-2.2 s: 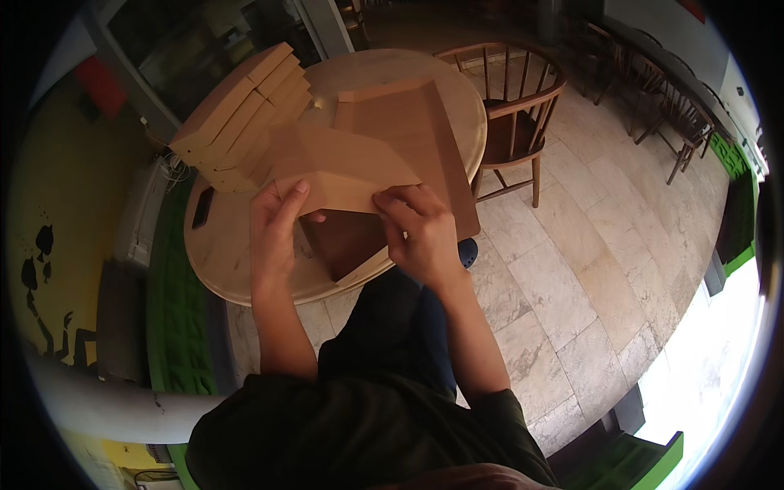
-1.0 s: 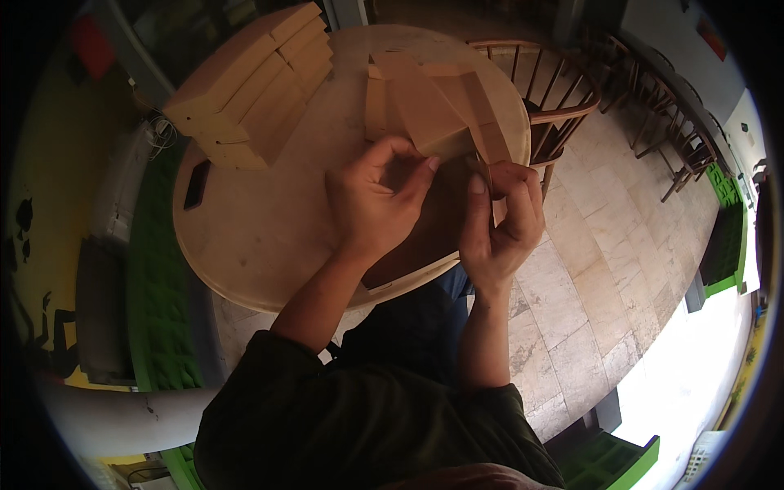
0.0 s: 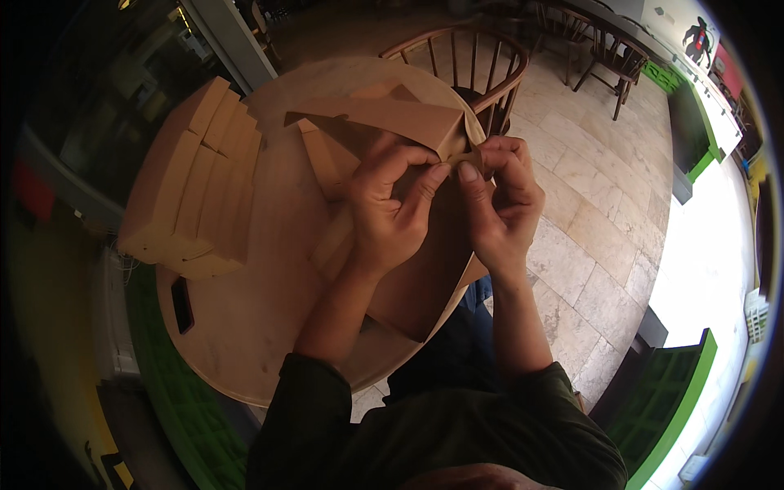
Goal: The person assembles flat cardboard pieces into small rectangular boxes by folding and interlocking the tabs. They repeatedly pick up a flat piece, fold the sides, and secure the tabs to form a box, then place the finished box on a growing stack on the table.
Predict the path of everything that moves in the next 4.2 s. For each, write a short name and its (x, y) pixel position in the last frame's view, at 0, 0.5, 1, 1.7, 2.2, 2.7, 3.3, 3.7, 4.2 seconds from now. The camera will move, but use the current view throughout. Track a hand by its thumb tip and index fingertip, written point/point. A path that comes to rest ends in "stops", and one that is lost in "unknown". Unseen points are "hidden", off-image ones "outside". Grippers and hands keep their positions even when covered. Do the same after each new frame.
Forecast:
brown cardboard pizza box: (416, 196) (387, 206) (391, 226) (393, 227) (397, 226) (404, 222) (388, 217) (409, 211) (419, 193)
left hand: (445, 164)/(435, 165) (424, 155)/(419, 156) (437, 168)/(429, 167) (431, 163)/(433, 161) (437, 166)/(441, 156) (442, 175)/(448, 160) (430, 192)/(445, 166) (427, 165)/(430, 153) (364, 208)/(352, 196)
right hand: (460, 168)/(466, 165) (451, 157)/(460, 153) (456, 176)/(463, 172) (457, 171)/(466, 168) (444, 180)/(457, 174) (454, 185)/(467, 171) (422, 200)/(458, 148) (486, 153)/(482, 120) (482, 96)/(489, 74)

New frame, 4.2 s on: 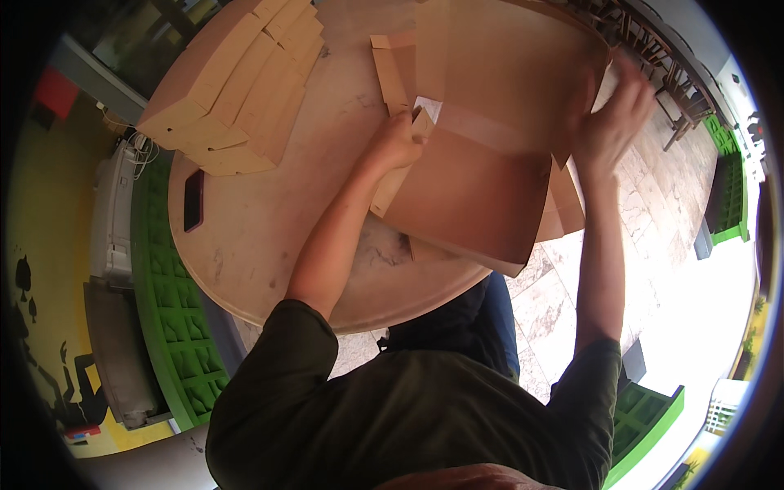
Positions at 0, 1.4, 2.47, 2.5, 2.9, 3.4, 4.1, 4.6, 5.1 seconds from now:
brown cardboard pizza box: (484, 141) (528, 138) (526, 146) (526, 142) (531, 143) (523, 146) (492, 145) (465, 141) (458, 141)
left hand: (424, 137)/(413, 123) (467, 143)/(466, 148) (476, 151)/(475, 157) (476, 150)/(476, 154) (479, 154)/(481, 158) (470, 150)/(470, 151) (417, 80)/(415, 74) (405, 78)/(401, 84) (411, 78)/(406, 87)
right hand: (593, 70)/(607, 54) (483, 147)/(476, 142) (486, 160)/(481, 146) (486, 158)/(481, 144) (488, 149)/(482, 154) (478, 155)/(474, 164) (474, 126)/(478, 122) (454, 61)/(455, 40) (438, 83)/(440, 71)

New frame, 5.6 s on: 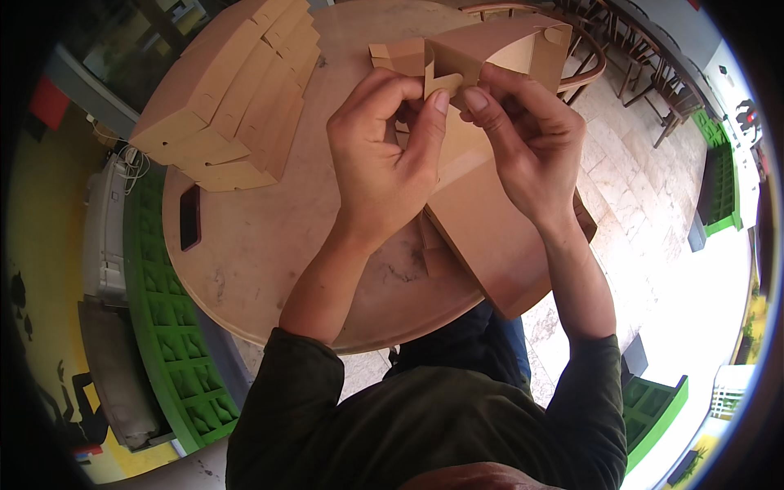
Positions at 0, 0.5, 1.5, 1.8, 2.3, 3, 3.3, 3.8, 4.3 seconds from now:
brown cardboard pizza box: (484, 163) (480, 163) (482, 168) (477, 167) (479, 164) (481, 171) (477, 167) (506, 154) (519, 149)
left hand: (443, 98)/(434, 103) (447, 97)/(434, 105) (450, 96)/(437, 104) (447, 96)/(436, 106) (448, 98)/(436, 116) (441, 75)/(414, 37) (417, 73)/(390, 28) (416, 104)/(427, 43) (438, 58)/(449, 20)
right hand: (467, 100)/(467, 75) (466, 95)/(465, 74) (461, 106)/(468, 87) (461, 108)/(464, 91) (468, 97)/(456, 84) (452, 80)/(446, 80) (498, 74)/(497, 65) (608, 94)/(593, 63) (619, 102)/(614, 66)

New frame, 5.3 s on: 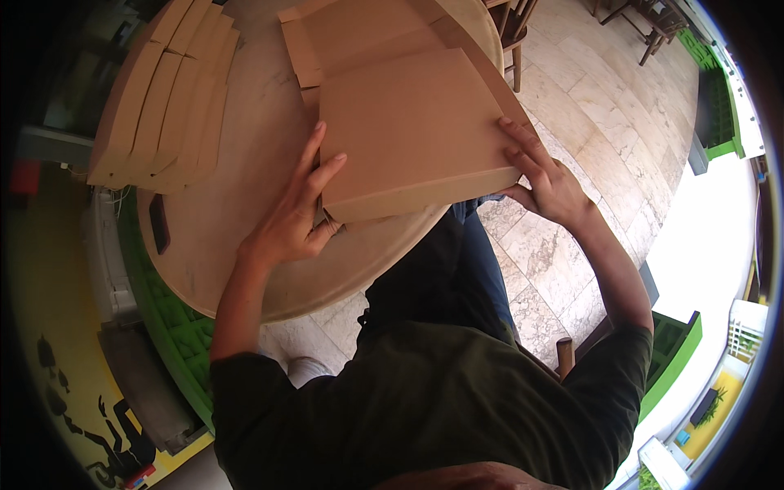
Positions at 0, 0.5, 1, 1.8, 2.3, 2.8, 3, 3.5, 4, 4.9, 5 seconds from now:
brown cardboard pizza box: (410, 132) (409, 133) (412, 130) (395, 130) (375, 113) (105, 122) (91, 121) (108, 89) (129, 59) (141, 38) (140, 37)
left hand: (334, 212)/(346, 157) (334, 220)/(328, 155) (358, 215)/(356, 210) (377, 167)/(334, 129) (362, 174)/(311, 140) (35, 187)/(40, 176) (47, 167)/(54, 158) (64, 148)/(69, 148) (110, 64)/(89, 93) (149, 28)/(130, 37) (144, 32)/(128, 37)
right hand: (496, 194)/(508, 147) (494, 196)/(495, 155) (494, 189)/(477, 155) (486, 172)/(483, 138) (474, 168)/(488, 114) (499, 134)/(511, 73) (518, 132)/(530, 81) (538, 145)/(547, 109) (543, 145)/(549, 116) (547, 151)/(553, 123) (550, 151)/(555, 124)

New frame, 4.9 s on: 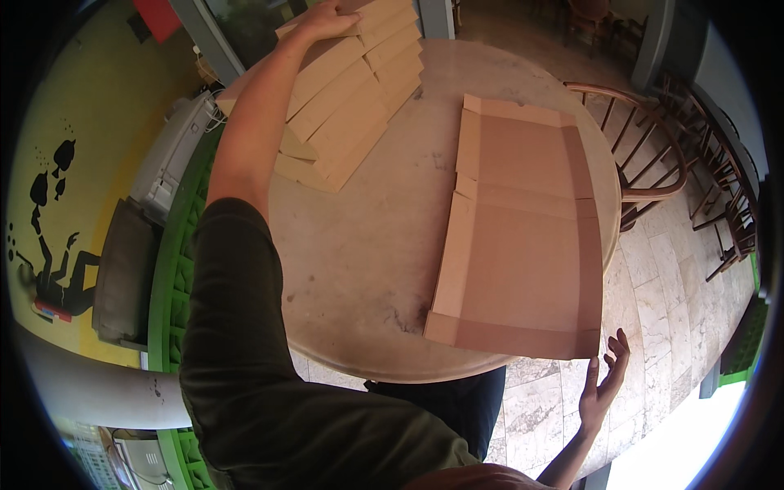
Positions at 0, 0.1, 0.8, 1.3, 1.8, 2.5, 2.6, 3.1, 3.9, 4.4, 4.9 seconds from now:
flat brown cardboard box blank: (522, 218) (522, 218) (522, 218) (522, 219) (524, 222) (584, 122) (588, 93) (518, 263) (528, 258) (529, 261) (535, 251)
left hand: (357, 16)/(334, 6) (351, 15)/(332, 4) (355, 13)/(344, 4) (415, 77)/(419, 28) (411, 310)/(424, 285) (466, 348)/(475, 332) (468, 347)/(475, 331) (472, 340)/(476, 344) (487, 368)/(485, 374) (491, 367)/(482, 375) (497, 365)/(489, 346)
right hand: (598, 356)/(615, 335) (600, 358)/(616, 336) (597, 355)/(609, 339) (493, 355)/(502, 324) (514, 335)/(509, 331) (665, 99)/(645, 79) (702, 114)/(697, 79) (512, 401)/(512, 389) (505, 387)/(502, 373) (507, 375)/(506, 371) (507, 352)/(504, 357)

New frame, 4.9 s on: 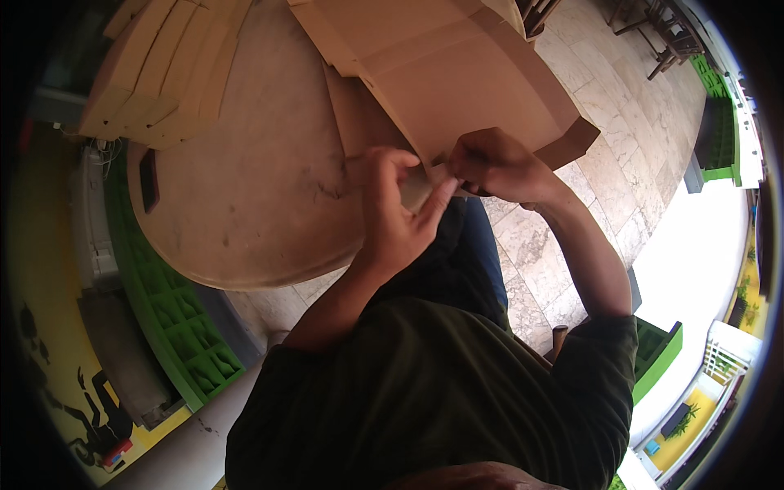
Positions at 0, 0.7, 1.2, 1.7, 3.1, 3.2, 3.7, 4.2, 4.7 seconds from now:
flat brown cardboard box blank: (435, 61) (441, 61) (440, 50) (416, 48) (434, 62) (435, 62) (436, 57) (437, 57) (433, 63)
left hand: (451, 180)/(430, 163) (446, 199)/(440, 191) (395, 165)/(408, 167) (442, 149)/(417, 155) (422, 150)/(426, 144) (423, 153)/(428, 146) (425, 151)/(429, 148) (437, 154)/(438, 155) (445, 187)/(417, 182)
right hand: (457, 166)/(458, 174) (455, 165)/(453, 169) (569, 109)/(565, 113) (480, 151)/(474, 153) (437, 156)/(446, 167) (436, 157)/(445, 169) (446, 157)/(446, 164) (451, 153)/(448, 170) (479, 101)/(485, 118)

